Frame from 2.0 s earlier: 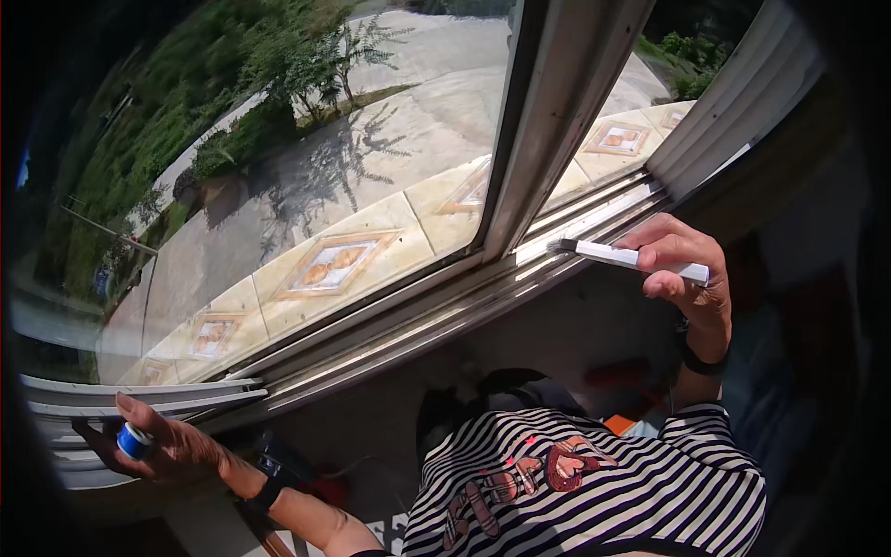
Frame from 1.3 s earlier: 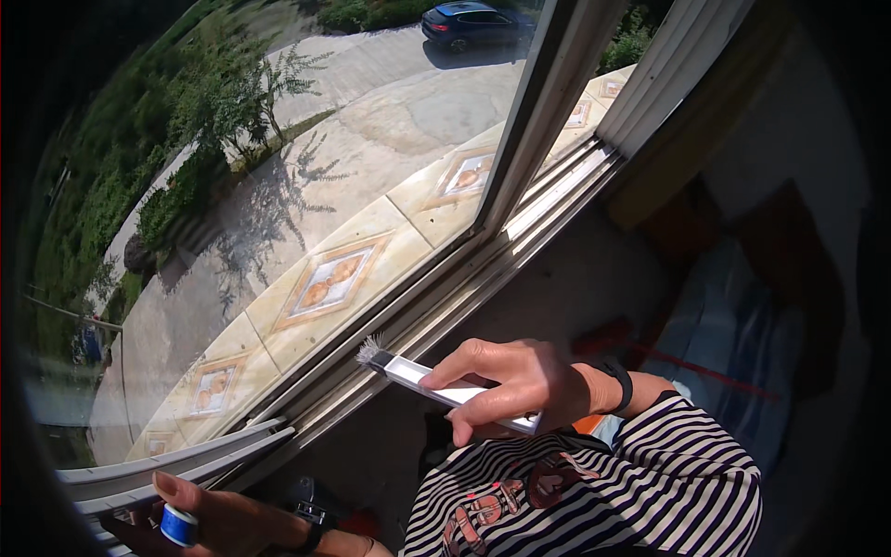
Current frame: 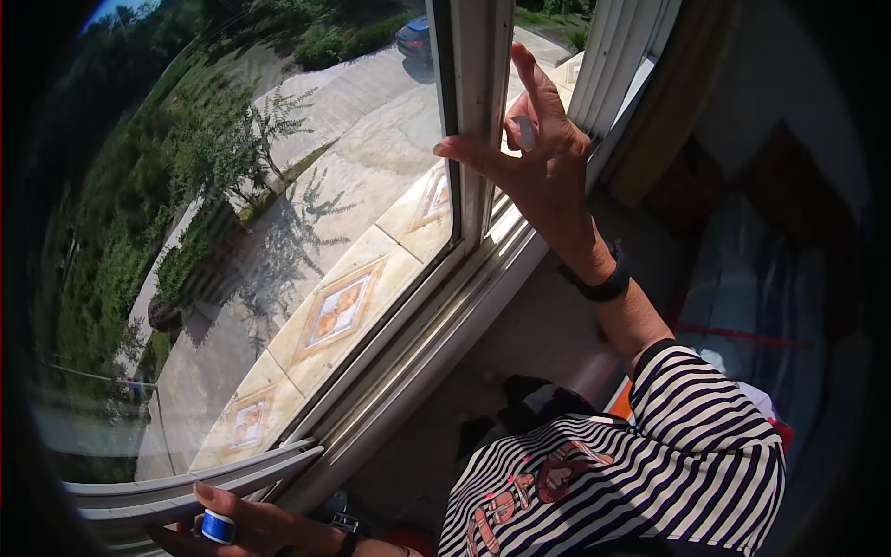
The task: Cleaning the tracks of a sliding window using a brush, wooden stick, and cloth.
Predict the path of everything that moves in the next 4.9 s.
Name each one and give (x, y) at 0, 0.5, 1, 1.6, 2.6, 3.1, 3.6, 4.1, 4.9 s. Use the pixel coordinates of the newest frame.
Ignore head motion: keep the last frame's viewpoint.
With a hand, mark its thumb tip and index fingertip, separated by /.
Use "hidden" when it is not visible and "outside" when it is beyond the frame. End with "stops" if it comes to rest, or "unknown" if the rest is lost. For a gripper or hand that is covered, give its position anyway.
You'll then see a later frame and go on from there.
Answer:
slim white crevice brush: (525, 132) (553, 95) (616, 58) (639, 47) (445, 366) (511, 276) (512, 308) (512, 338) (505, 359)
blue and white scrub brush: (217, 526) (209, 534) (214, 539) (216, 539) outside (260, 545) (404, 394) outside (247, 501)
sliding glass window sash: (292, 237) (316, 253) (327, 248) (334, 229) (184, 396) stops
sliding glass window sash with latch: (125, 529) (125, 529) (125, 529) (125, 529) (125, 529) hidden (127, 490) (157, 405) (173, 469)
left hand: (196, 480)/(144, 528) (182, 482)/(151, 519) (186, 488)/(147, 528) (186, 491)/(146, 526) (210, 508)/(179, 543) (236, 497)/(201, 500) (431, 319)/(332, 310) outside (242, 482)/(216, 481)
right hand: (441, 158)/(513, 55) (481, 111)/(540, 21) (572, 50)/(617, 12) (599, 32)/(628, 14) (482, 424)/(466, 376) (550, 190)/(530, 223) (499, 340)/(503, 325) (503, 349)/(503, 337) (497, 373)/(496, 359)

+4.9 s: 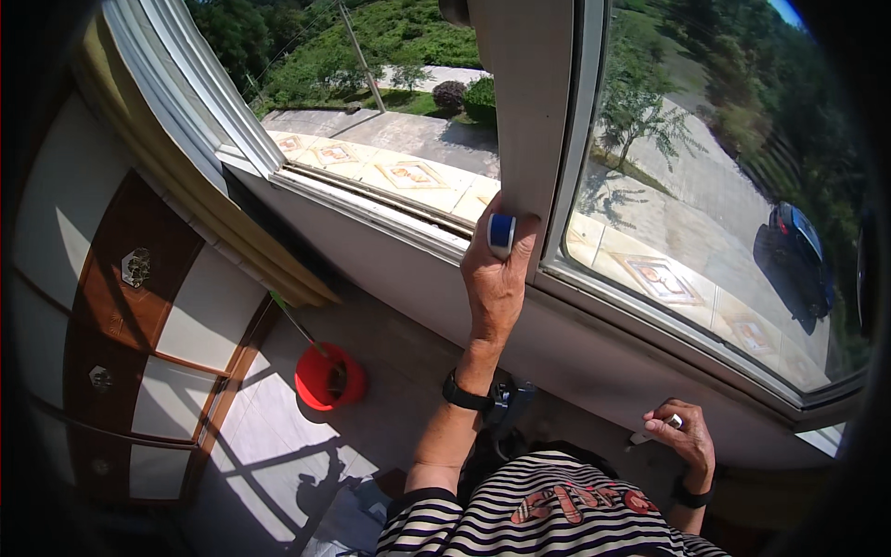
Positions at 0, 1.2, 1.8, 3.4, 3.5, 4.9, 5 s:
slim white crevice brush: (657, 429) (509, 264) (493, 233) (553, 220) (552, 205) (578, 210) (555, 183)
blue and white scrub brush: (501, 234) (288, 233) (308, 188) hidden hidden hidden hidden
sliding glass window sash with latch: (682, 188) (486, 7) stops
left hand: (535, 229)/(507, 197) (301, 223)/(298, 206) (320, 183)/(320, 172) (332, 178)/(332, 164) stops
right hand: (649, 427)/(650, 422) (495, 261)/(513, 253) (488, 237)/(485, 211) (545, 202)/(557, 229) (542, 188)/(553, 219) (562, 204)/(574, 223) (547, 177)/(559, 187)

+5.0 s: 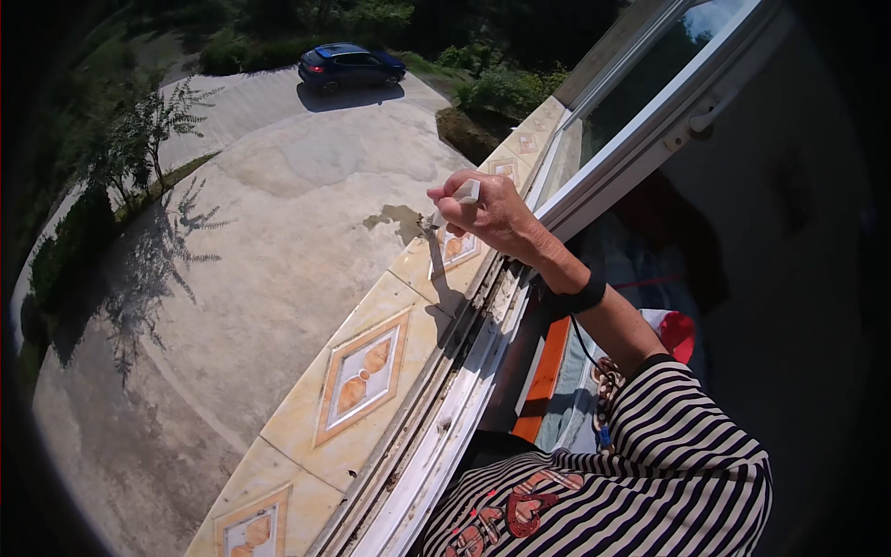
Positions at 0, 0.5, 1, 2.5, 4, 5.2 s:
slim white crevice brush: (459, 199) (504, 183) (507, 229) (549, 239) (572, 239) (579, 230)
left hand: outside/(227, 555) outside/(224, 554) (247, 556)/(224, 552) (248, 555)/(225, 550) outside/(229, 551) outside
right hand: (453, 201)/(453, 200) (490, 197)/(487, 193) (481, 227)/(507, 233) (530, 231)/(543, 246) (553, 226)/(563, 243) (559, 243)/(554, 235)

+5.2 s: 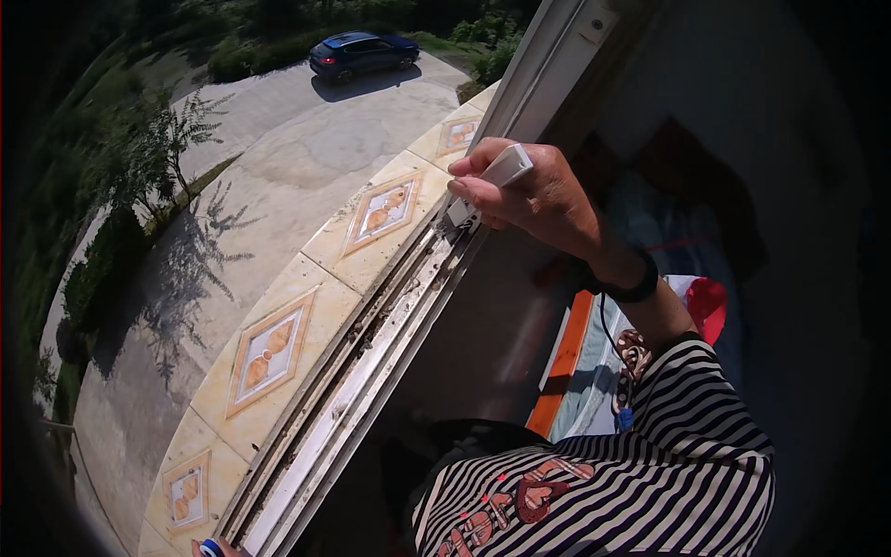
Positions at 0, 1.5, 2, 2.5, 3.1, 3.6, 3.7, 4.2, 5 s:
slim white crevice brush: (493, 178) (402, 213) (472, 174) (528, 194) (533, 295) (547, 295) (530, 293) (527, 287) (188, 517)
blue and white scrub brush: (210, 549) outside outside outside (445, 421) (484, 326) (490, 318) (531, 322) (490, 197)
left hand: (220, 538)/(199, 534) outside outside outside (370, 402)/(409, 363) (505, 333)/(477, 309) (515, 321)/(480, 303) (527, 322)/(495, 298) (219, 542)/(194, 540)
right hand: (461, 198)/(463, 189) (385, 270)/(380, 255) (444, 205)/(442, 199) (509, 194)/(508, 199) (532, 307)/(506, 290) (534, 320)/(502, 280) (522, 334)/(498, 302) (521, 363)/(515, 354) (478, 210)/(469, 207)

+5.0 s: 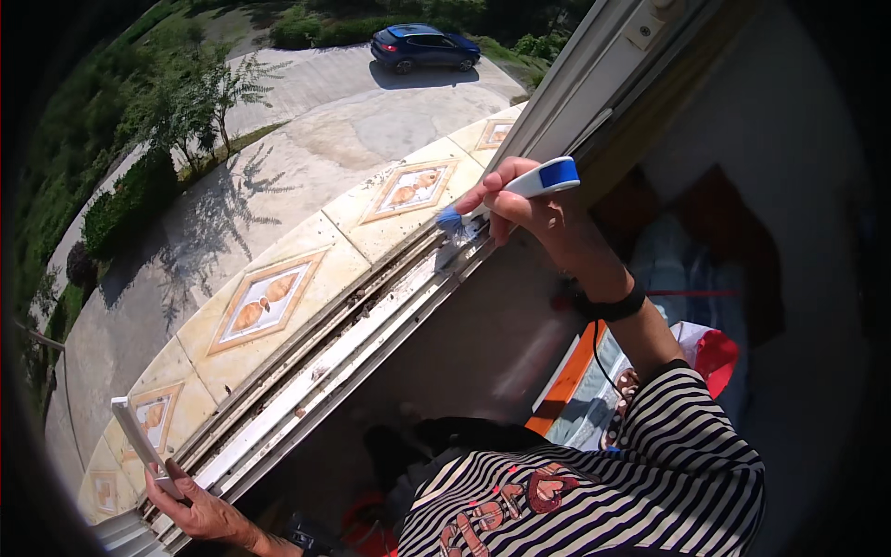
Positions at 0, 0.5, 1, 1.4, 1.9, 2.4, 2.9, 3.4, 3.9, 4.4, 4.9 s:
slim white crevice brush: (145, 448) (146, 455) (143, 448) (144, 442) (146, 443) (144, 444) (138, 453) outside outside outside outside
blue and white scrub brush: (515, 188) (533, 184) (519, 183) (426, 234) (507, 204) (448, 217) (528, 238) (291, 409) (479, 338) (315, 477) (167, 553)
left hand: (168, 481)/(145, 472) (170, 483)/(149, 471) (169, 480)/(149, 469) (166, 475)/(145, 465) (170, 476)/(148, 465) (169, 478)/(148, 468) (164, 479)/(145, 474) outside outside outside outside
right hand: (500, 198)/(492, 196) (508, 202)/(503, 194) (497, 201)/(494, 198) (418, 260)/(413, 250) (489, 242)/(490, 226) (429, 265)/(423, 253) (506, 271)/(505, 258) (288, 475)/(284, 454) (469, 344)/(453, 324) (317, 496)/(319, 486) outside/(159, 552)

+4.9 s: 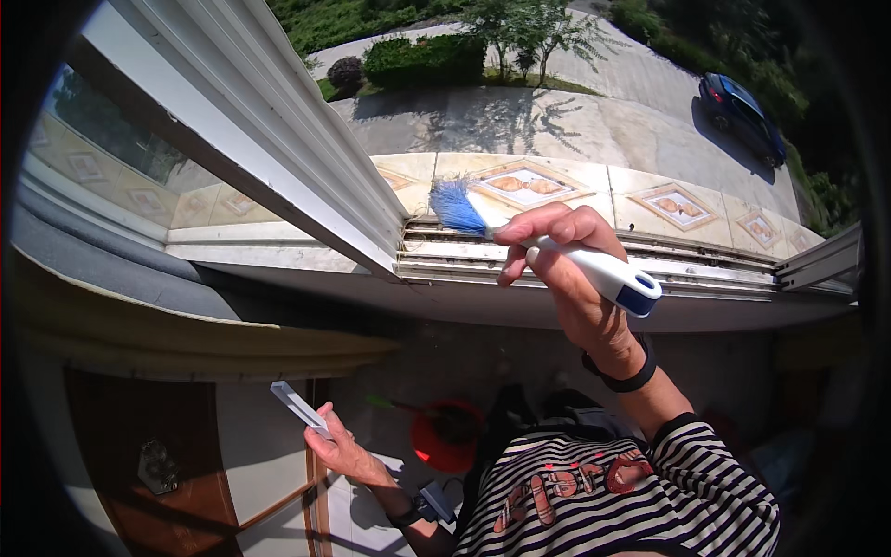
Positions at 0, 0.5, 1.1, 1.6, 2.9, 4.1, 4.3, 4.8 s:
slim white crevice brush: (303, 411) (343, 383) (433, 287) (374, 285) (405, 226) (395, 237) (412, 233) (289, 359)
blue and white scrub brush: (557, 251) (571, 232) (637, 248) (727, 242) (744, 275) (749, 170) (731, 216) (740, 235)
left hand: (330, 408)/(330, 409) (366, 373)/(367, 372) (437, 306)/(412, 296) (402, 296)/(405, 300) (421, 239)/(416, 220) (410, 240)/(410, 227) (424, 232)/(423, 224) (319, 336)/(323, 318)
right hand: (533, 267)/(534, 243) (538, 245)/(546, 239) (667, 235)/(648, 236) (750, 235)/(748, 224) (736, 281)/(743, 274) (739, 175)/(742, 166) (728, 218)/(730, 204) (727, 230)/(735, 224)

